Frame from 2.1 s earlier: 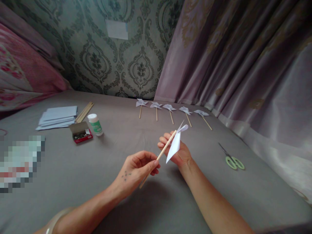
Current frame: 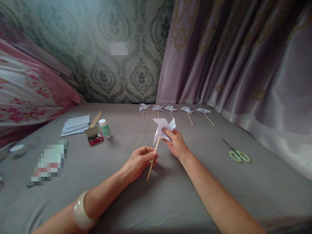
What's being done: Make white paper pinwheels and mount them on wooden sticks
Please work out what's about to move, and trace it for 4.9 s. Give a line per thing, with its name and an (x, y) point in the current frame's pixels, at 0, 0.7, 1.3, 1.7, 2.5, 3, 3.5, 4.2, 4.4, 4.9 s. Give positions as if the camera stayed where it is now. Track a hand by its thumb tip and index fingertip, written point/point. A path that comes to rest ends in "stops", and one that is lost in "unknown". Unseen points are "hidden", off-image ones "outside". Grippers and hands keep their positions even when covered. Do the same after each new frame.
white paper pinwheel: (164, 129) (171, 136) (172, 137) (174, 136) (172, 135) (170, 133) (169, 134) (166, 129) (165, 129) (170, 131)
wooden stick: (154, 155) (158, 153) (160, 153) (159, 153) (159, 153) (157, 152) (156, 151) (152, 152) (152, 153) (156, 147)
left hand: (159, 153)/(155, 153) (162, 156)/(159, 156) (161, 156)/(161, 158) (159, 155)/(161, 158) (160, 156)/(161, 157) (160, 156)/(159, 157) (159, 154)/(158, 157) (157, 151)/(156, 153) stops
right hand: (163, 129)/(163, 129) (170, 135)/(172, 138) (172, 133)/(173, 137) (172, 133)/(172, 133) (172, 133)/(171, 134) (169, 132)/(170, 133) (168, 133)/(167, 128) (164, 130)/(164, 128) (163, 129)/(164, 128) (168, 131)/(167, 128)

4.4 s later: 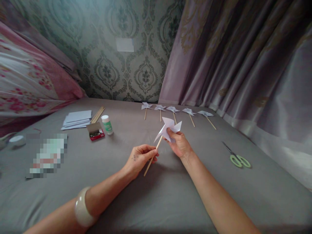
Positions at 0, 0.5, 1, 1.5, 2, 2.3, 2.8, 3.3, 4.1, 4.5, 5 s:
white paper pinwheel: (169, 129) (174, 131) (174, 136) (172, 134) (171, 133) (173, 134) (175, 134) (176, 132) (172, 128) (164, 129) (163, 131)
wooden stick: (155, 152) (159, 146) (160, 147) (157, 147) (158, 147) (159, 147) (159, 147) (160, 149) (158, 148) (154, 155) (154, 157)
left hand: (161, 151)/(158, 153) (159, 153)/(159, 152) (155, 153)/(159, 154) (154, 152)/(157, 152) (155, 153)/(157, 153) (154, 153)/(157, 153) (155, 153)/(158, 153) (158, 155)/(162, 155) (159, 153)/(161, 154) stops
right hand: (167, 129)/(168, 128) (173, 131)/(171, 128) (174, 134)/(172, 130) (171, 133)/(170, 130) (171, 131)/(169, 126) (174, 132)/(170, 129) (173, 132)/(171, 131) (173, 133)/(171, 131) (170, 130)/(168, 129) (161, 128)/(163, 129) (161, 131)/(164, 131)

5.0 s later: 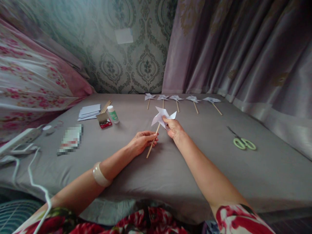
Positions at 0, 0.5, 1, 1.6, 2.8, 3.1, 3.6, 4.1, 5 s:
white paper pinwheel: (163, 117) (163, 118) (162, 119) (159, 124) (158, 125) stops
left hand: (159, 135)/(158, 135) (158, 136)/(158, 136) (157, 137)/(158, 137) (156, 136)/(154, 139) (153, 126)/(154, 125) (153, 126)/(155, 125) (153, 127)/(155, 125) (158, 129)/(155, 125) (157, 129)/(155, 125)

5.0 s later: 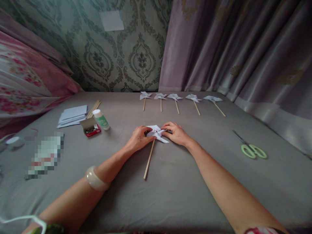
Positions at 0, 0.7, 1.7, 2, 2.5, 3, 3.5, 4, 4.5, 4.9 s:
white paper pinwheel: (157, 133) (157, 132) (157, 131) (157, 131) (158, 130) (159, 132) (164, 125) (172, 108) (167, 104) (164, 103)
wooden stick: (150, 158) (150, 158) (150, 158) (150, 158) (150, 158) (150, 158) (154, 142) (160, 131) (157, 128) (155, 129)
left hand: (155, 137)/(153, 131) (151, 136)/(152, 131) (155, 135)/(153, 132) (155, 135)/(153, 133) (155, 134)/(153, 132) (155, 157)/(149, 158) (153, 146)/(151, 151) (160, 139)/(157, 137) (158, 137)/(156, 134) (156, 137)/(155, 133)
right hand: (162, 133)/(159, 130) (157, 138)/(160, 139) (159, 135)/(157, 135) (160, 135)/(158, 135) (161, 134)/(159, 136) (174, 125)/(171, 126) (178, 122)/(175, 121) (191, 113)/(187, 109) (195, 114)/(188, 105) (193, 106)/(181, 91)

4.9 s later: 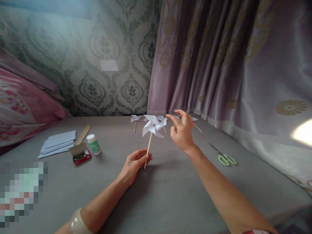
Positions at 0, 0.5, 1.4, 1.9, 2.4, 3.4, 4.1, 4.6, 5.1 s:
white paper pinwheel: (155, 125) (151, 124) (152, 123) (153, 123) (152, 125) (137, 124) (183, 118) (213, 121) (210, 125)
wooden stick: (149, 148) (147, 147) (148, 147) (148, 146) (147, 147) (143, 143) (191, 133) (221, 134) (218, 135)
right hand: (176, 127)/(167, 117) (171, 133)/(162, 124) (168, 135)/(161, 137) (168, 139)/(162, 144) (168, 138)/(162, 142) (146, 158)/(146, 157) (194, 143)/(194, 144) (227, 142)/(226, 141) (225, 142)/(227, 142)

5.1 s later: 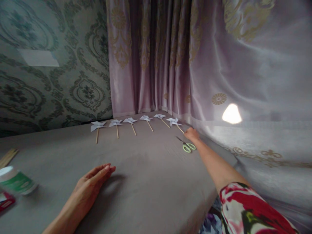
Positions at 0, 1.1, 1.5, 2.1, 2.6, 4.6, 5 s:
right hand: (186, 134)/(188, 134) (186, 134)/(186, 133) (186, 133)/(187, 133) (187, 133)/(186, 133) (185, 146)/(185, 146) (137, 167)/(134, 165) (135, 168)/(133, 166)

